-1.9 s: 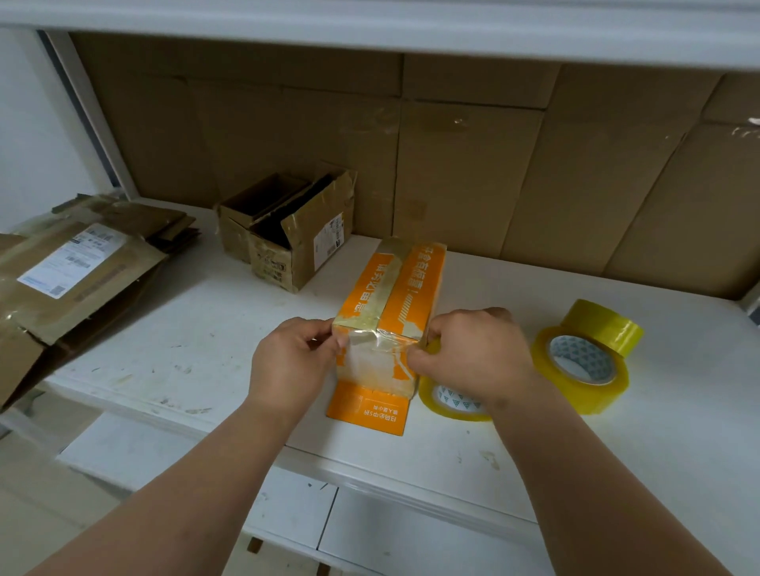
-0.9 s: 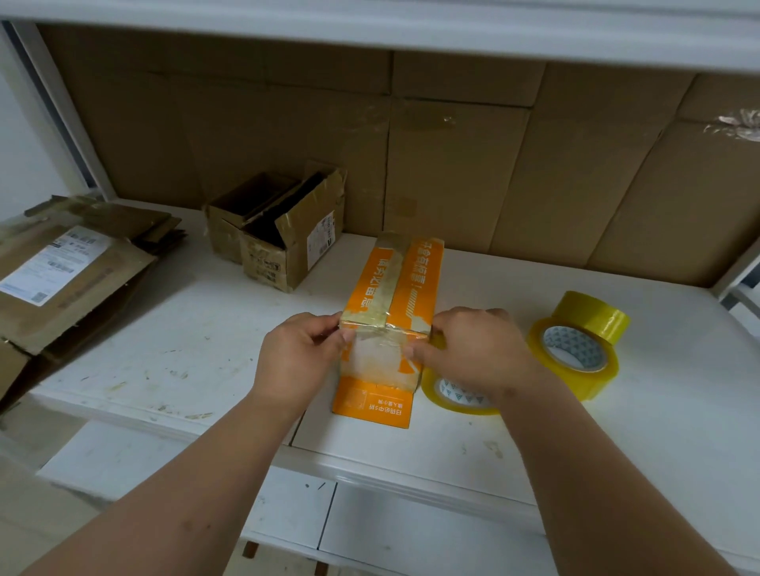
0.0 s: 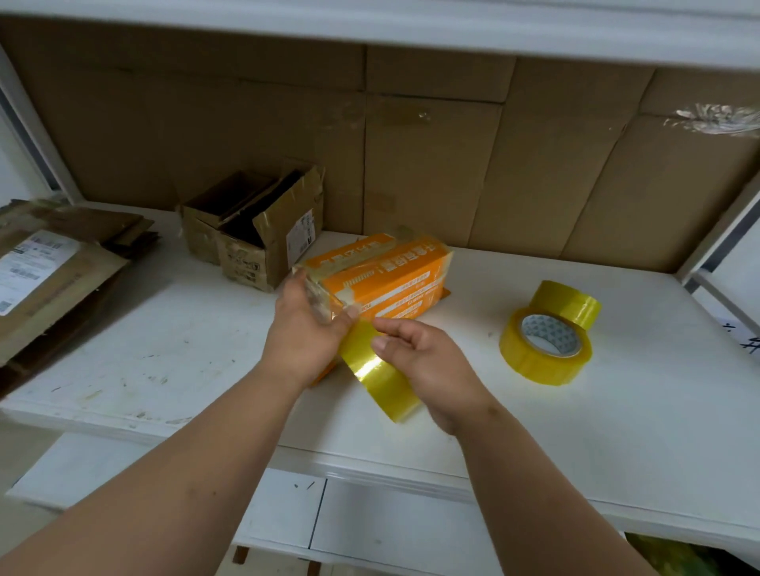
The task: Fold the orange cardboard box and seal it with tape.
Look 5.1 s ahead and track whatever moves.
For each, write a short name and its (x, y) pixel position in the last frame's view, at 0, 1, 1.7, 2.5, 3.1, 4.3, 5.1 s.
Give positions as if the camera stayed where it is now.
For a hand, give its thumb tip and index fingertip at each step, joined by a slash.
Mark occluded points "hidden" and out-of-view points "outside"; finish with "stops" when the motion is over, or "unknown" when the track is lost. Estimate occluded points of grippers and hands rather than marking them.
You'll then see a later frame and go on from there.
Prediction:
orange cardboard box: (378, 285) (388, 287) (398, 275) stops
yellow tape roll: (380, 371) (370, 385) (362, 386) (364, 385) (365, 385) (360, 390) (358, 389)
green utility knife: hidden (419, 341) (410, 334) (384, 311) (357, 323) (398, 371) (398, 371)
left hand: (361, 301)/(309, 264) (349, 295)/(312, 295) (342, 327)/(340, 334) (343, 331)/(346, 330) (345, 329)/(348, 330) (350, 334)/(352, 333) (318, 305)/(299, 283)
right hand: (372, 342)/(368, 320) (378, 358)/(364, 355) (399, 339)/(416, 337) (388, 311)/(384, 302) (368, 320)/(363, 323) (380, 315)/(371, 324) (352, 331)/(358, 328)

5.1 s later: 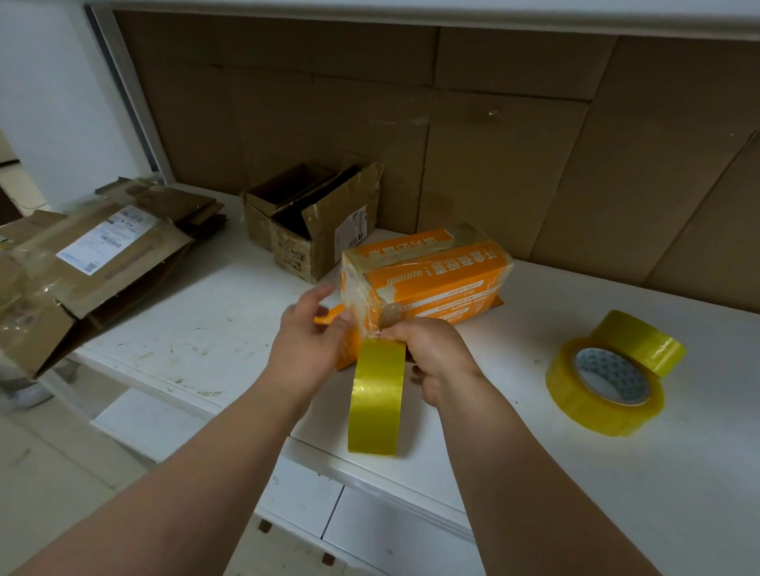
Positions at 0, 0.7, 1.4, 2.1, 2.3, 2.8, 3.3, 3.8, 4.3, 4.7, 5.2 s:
yellow tape roll: (376, 397) (389, 399) (383, 380) (384, 389) (380, 389) (380, 391) (377, 398) (386, 406) (441, 421) (492, 426) (508, 448)
left hand: (346, 303)/(332, 278) (388, 320)/(380, 279) (369, 309)/(376, 274) (361, 322)/(361, 292) (358, 321)/(348, 287) (361, 376)/(375, 351) (405, 353)/(400, 330) (418, 340)/(407, 328) (475, 391)/(474, 346) (565, 491)/(561, 422) (560, 471)/(551, 410)
right hand: (379, 335)/(384, 333) (402, 337)/(404, 335) (393, 325)/(399, 323) (389, 329)/(397, 327) (391, 329)/(395, 328) (393, 330)/(395, 329) (396, 327)/(396, 336) (422, 315)/(415, 328) (512, 368)/(506, 369) (571, 451)/(576, 451) (581, 451)/(608, 456)

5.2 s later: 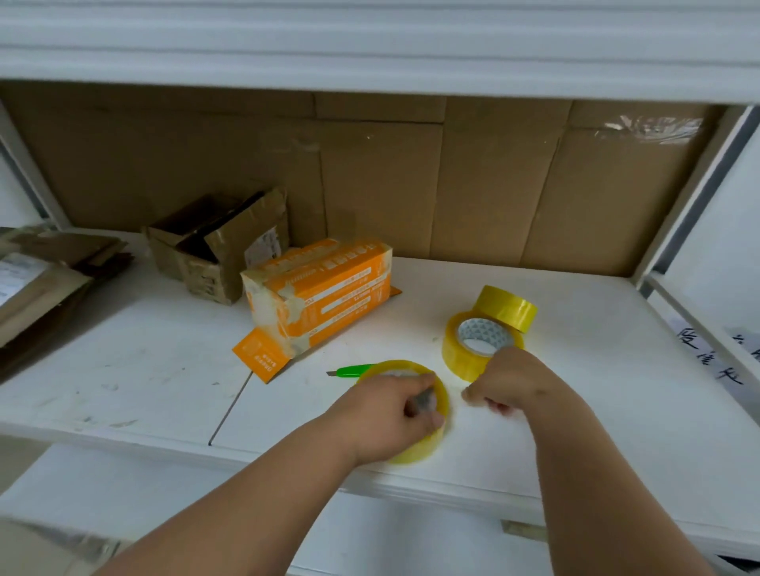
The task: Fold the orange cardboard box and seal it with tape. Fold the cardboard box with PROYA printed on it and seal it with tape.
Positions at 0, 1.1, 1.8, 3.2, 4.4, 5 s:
orange cardboard box: (318, 297) (295, 238) (275, 245) (270, 236) stops
yellow tape roll: (404, 409) (420, 403) stops
brown PROYA cardboard box: (30, 297) (30, 297) (30, 297) outside (137, 368) (155, 348)
left hand: (440, 414)/(435, 371) (238, 257)/(264, 279) (257, 282)/(258, 274) outside (35, 281)/(61, 281) (97, 254)/(74, 274)
right hand: (465, 400)/(486, 400) (318, 249)/(324, 254) (287, 276)/(303, 266) (16, 326)/(20, 320) (243, 352)/(267, 297) (239, 328)/(252, 266)

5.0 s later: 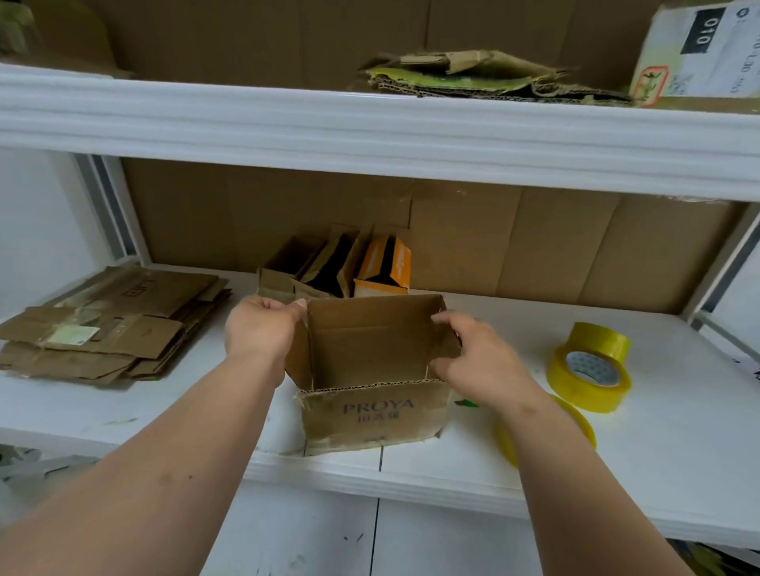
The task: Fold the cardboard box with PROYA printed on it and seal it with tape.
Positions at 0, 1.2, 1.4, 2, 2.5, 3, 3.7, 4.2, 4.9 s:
yellow tape roll: (558, 430) (558, 430) (558, 430) (558, 430) (558, 430) (545, 434) (510, 332) (430, 329) (410, 319)
brown PROYA cardboard box: (374, 378) (372, 377) (371, 376) (373, 383) (398, 393) stops
left hand: (302, 295)/(288, 312) (337, 366)/(315, 305) (338, 363)/(303, 283) (323, 339)/(334, 317) (351, 344)/(374, 324) (371, 347)/(364, 318) (375, 348)/(389, 325) (382, 343)/(391, 293) (390, 308)/(381, 287)
right hand: (435, 360)/(434, 306) (410, 343)/(439, 307) (405, 344)/(440, 278) (414, 343)/(410, 318) (438, 352)/(443, 329) (512, 396)/(531, 390) (506, 361)/(511, 333) (423, 371)/(414, 348) (419, 378)/(396, 357)

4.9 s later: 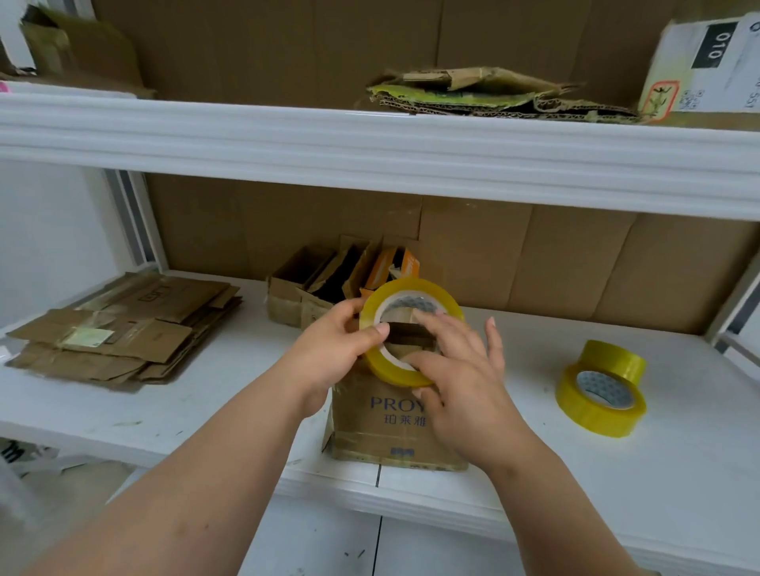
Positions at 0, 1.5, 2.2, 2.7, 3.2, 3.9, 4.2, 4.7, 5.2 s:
yellow tape roll: (411, 333) (410, 291) (402, 311) (428, 309) (523, 311) (553, 346) (546, 357) (546, 365) (535, 374)
brown PROYA cardboard box: (392, 413) (392, 413) (392, 413) (392, 413) (392, 413) (392, 413) (392, 413) (407, 401) (401, 403)
left hand: (389, 321)/(382, 300) (359, 300)/(367, 300) (342, 325)/(351, 327) (330, 332)/(332, 335) (333, 333)/(338, 336) (324, 338)/(339, 340) (331, 340)/(338, 345) (351, 328)/(341, 340) (351, 342)/(346, 349)
right hand: (417, 394)/(394, 371) (442, 288)/(447, 259) (423, 306)/(416, 272) (449, 323)/(425, 300) (534, 303)/(501, 278) (504, 322)/(495, 311) (492, 340)/(486, 320) (489, 341)/(488, 334) (493, 350)/(484, 336)

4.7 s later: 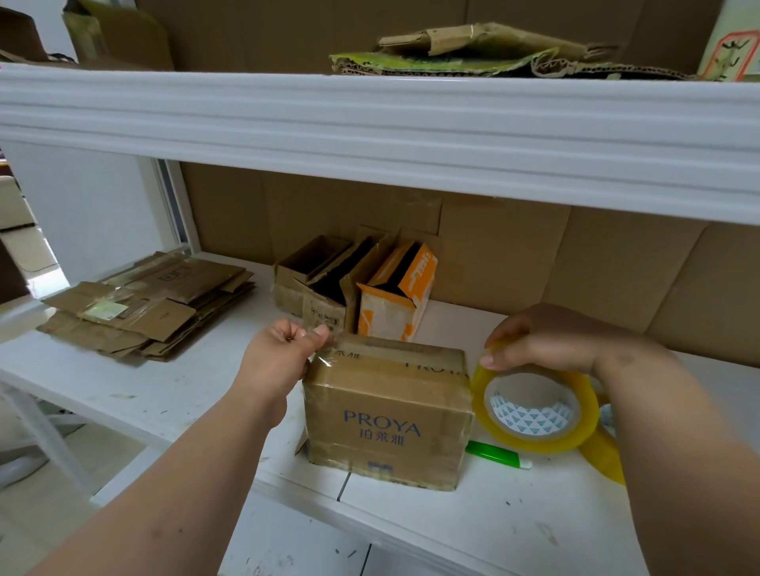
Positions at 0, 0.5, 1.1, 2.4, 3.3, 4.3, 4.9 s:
yellow tape roll: (534, 398) (522, 406) (519, 412) (439, 425) (367, 426) (365, 448) (364, 443)
green utility knife: (496, 455) (496, 455) (496, 455) (496, 455) (496, 455) hidden (420, 380)
brown PROYA cardboard box: (387, 412) (384, 412) (381, 412) (349, 393) (310, 340) stops
left hand: (324, 327)/(311, 340) (325, 342)/(321, 348) (315, 346)/(329, 347) (351, 334)/(338, 326) (334, 355)/(337, 337) (334, 383)/(301, 328) (343, 387)/(312, 395)
right hand: (476, 359)/(480, 349) (482, 369)/(477, 351) (486, 378)/(481, 354) (436, 401)/(421, 373) (388, 435)/(367, 414) (456, 439)/(447, 414) (420, 378)/(406, 374)

